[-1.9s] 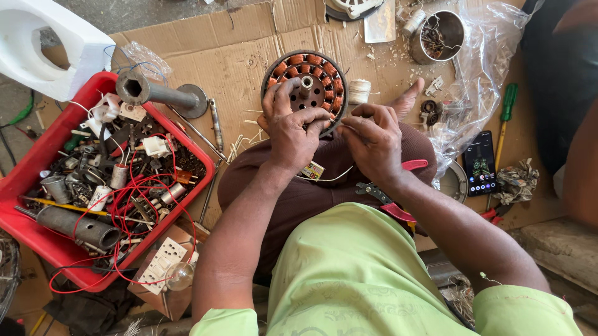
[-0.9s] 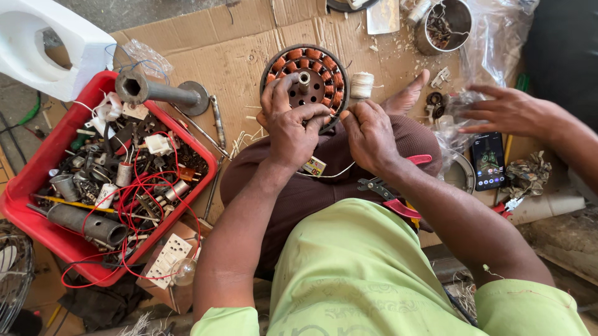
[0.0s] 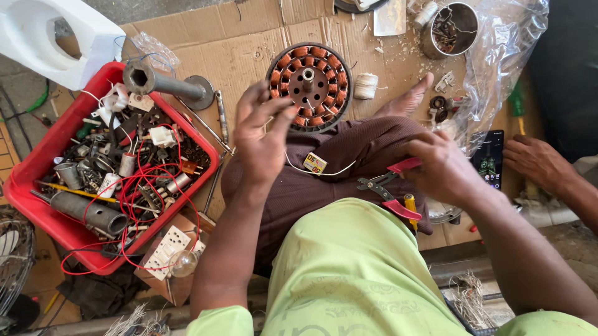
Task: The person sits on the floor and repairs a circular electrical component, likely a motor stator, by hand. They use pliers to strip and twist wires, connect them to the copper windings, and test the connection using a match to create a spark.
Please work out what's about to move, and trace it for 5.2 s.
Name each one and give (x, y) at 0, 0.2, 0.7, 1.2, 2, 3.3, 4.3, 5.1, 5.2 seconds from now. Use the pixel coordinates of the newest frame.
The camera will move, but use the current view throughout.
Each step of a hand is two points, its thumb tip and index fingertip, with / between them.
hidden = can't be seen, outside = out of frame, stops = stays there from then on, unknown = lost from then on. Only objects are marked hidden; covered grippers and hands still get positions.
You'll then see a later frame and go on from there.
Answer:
wire stripper pliers with pink-red handles: (384, 186) (385, 183) (388, 184) (452, 152) (414, 152) (331, 135) (376, 133) (422, 153) (401, 150)
left hand: (293, 110)/(289, 102) (285, 126)/(284, 123) (348, 108)/(353, 114) (331, 125)/(332, 124) (316, 138)/(318, 135) (304, 138)/(306, 136) (233, 161)/(233, 157) (161, 170)/(148, 166) (155, 188)/(142, 183)
right hand: (402, 174)/(396, 157) (404, 173)/(395, 157) (408, 179)/(398, 167) (467, 168)/(466, 153) (402, 172)/(403, 147) (328, 170)/(339, 153) (372, 171)/(369, 144) (407, 170)/(461, 134) (389, 171)/(440, 128)

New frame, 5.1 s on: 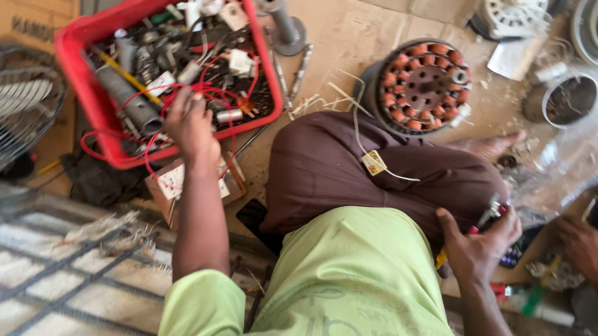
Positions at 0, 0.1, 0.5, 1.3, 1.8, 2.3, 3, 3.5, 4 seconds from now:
wire stripper pliers with pink-red handles: (488, 215) (474, 204) (466, 206) (538, 224) stops
small yellow matchbox: (374, 162) (374, 162) (374, 162) (374, 162) (374, 162) (374, 162) (361, 165) (357, 173) (354, 172)
left hand: (199, 97)/(187, 85) (188, 113)/(176, 101) (339, 152)/(341, 141) (392, 127)/(392, 109) (389, 129)/(389, 120) (232, 83)/(231, 78) (360, 177)/(353, 156) (358, 188)/(357, 158) (353, 186)/(355, 155)
right hand: (443, 215)/(513, 207) (425, 207)/(500, 192) (421, 223)/(489, 195) (403, 142)/(420, 126) (418, 136)/(425, 129) (575, 132)/(580, 140) (461, 152)/(465, 152) (411, 141)/(428, 123) (410, 123)/(417, 113)

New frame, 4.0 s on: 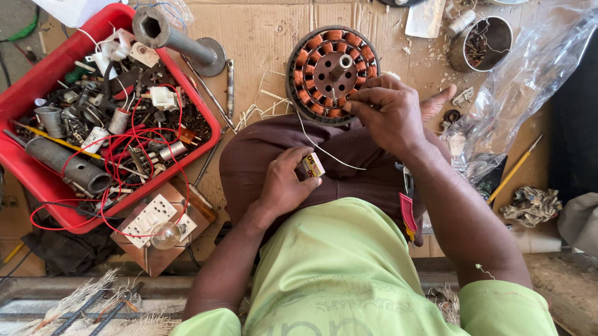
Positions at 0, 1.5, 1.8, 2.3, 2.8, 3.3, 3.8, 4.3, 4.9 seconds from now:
small yellow matchbox: (312, 165) (328, 151) (331, 145) (327, 165) (324, 162) (327, 160) (324, 156) (329, 161) (322, 145)
matchstick: hidden hidden hidden hidden hidden hidden hidden (338, 175) (368, 150)
left hand: (317, 179)/(311, 149) (318, 151)/(315, 147) (318, 140)/(318, 140) (328, 178)/(317, 157) (326, 179)/(319, 162) (329, 175)/(314, 145) (338, 175)/(320, 131) (331, 172)/(325, 143) (327, 168)/(319, 134)
right hand: (350, 106)/(353, 95) (343, 168)/(344, 151) (346, 159)/(342, 141) (351, 164)/(342, 156) (351, 171)/(345, 161) (349, 171)/(346, 164) (343, 167)/(342, 164) (346, 177)/(342, 168) (373, 158)/(362, 143)

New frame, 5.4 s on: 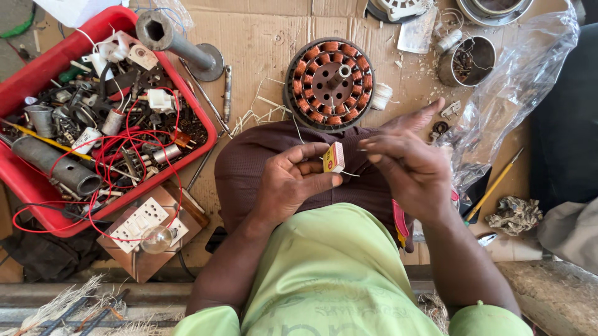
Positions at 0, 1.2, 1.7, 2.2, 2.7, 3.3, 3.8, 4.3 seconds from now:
small yellow matchbox: (334, 158) (318, 144) stops
matchstick: (363, 150) (383, 75) (355, 89) (347, 92) (346, 92) (347, 92) (362, 87) (345, 91)
left hand: (333, 181)/(331, 150) (326, 56)/(342, 49) (318, 55)/(351, 60) (318, 51)/(357, 67) (317, 52)/(357, 69) (318, 50)/(356, 69) (316, 51)/(355, 65) (318, 52)/(357, 71)
right hand: (372, 155)/(369, 147) (399, 78)/(397, 68) (364, 96)/(388, 60) (358, 97)/(380, 66) (356, 96)/(377, 66) (357, 96)/(375, 67) (375, 90)/(392, 65) (357, 95)/(375, 70)

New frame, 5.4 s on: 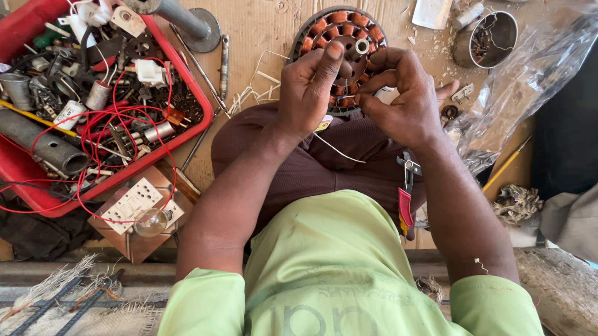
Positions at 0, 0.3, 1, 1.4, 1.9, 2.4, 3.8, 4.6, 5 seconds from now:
matchstick: (351, 95) (350, 95) (351, 92) (351, 93) (350, 94) (348, 93) (345, 106) (343, 105) (347, 109)
left hand: (330, 57)/(347, 76) (325, 55)/(341, 72) (324, 52)/(345, 54) stops
right hand: (363, 102)/(375, 61) (364, 99)/(376, 58) (368, 95)/(382, 55) (364, 96)/(377, 59) (358, 97)/(372, 59) (358, 98)/(369, 61) (359, 111)/(384, 87) (356, 107)/(381, 97) (366, 109)/(390, 98)

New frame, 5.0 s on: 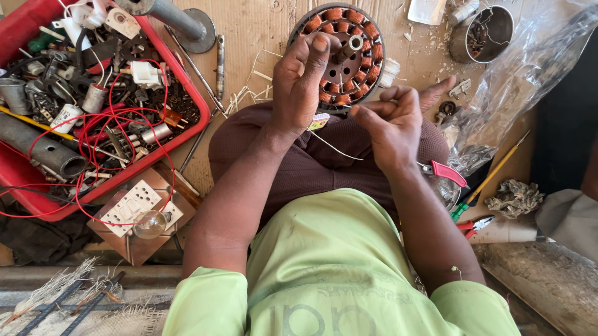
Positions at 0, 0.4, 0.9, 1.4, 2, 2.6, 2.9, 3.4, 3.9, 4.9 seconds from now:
matchstick: (344, 106) (365, 93) (369, 94) (368, 95) (367, 95) (366, 99) (368, 97) stops
left hand: (318, 45)/(340, 51) (319, 48)/(339, 51) (319, 48)/(339, 52) (317, 49)/(337, 53) (319, 50)/(339, 53) (400, 64)/(388, 45) (398, 67)/(382, 53) (402, 70)/(380, 58) (397, 67)/(380, 54) (396, 62)/(380, 50)
right hand: (363, 106)/(387, 94) (382, 98)/(404, 87) (385, 98)/(408, 86) (384, 100)/(407, 87) (383, 98)/(404, 87) stops

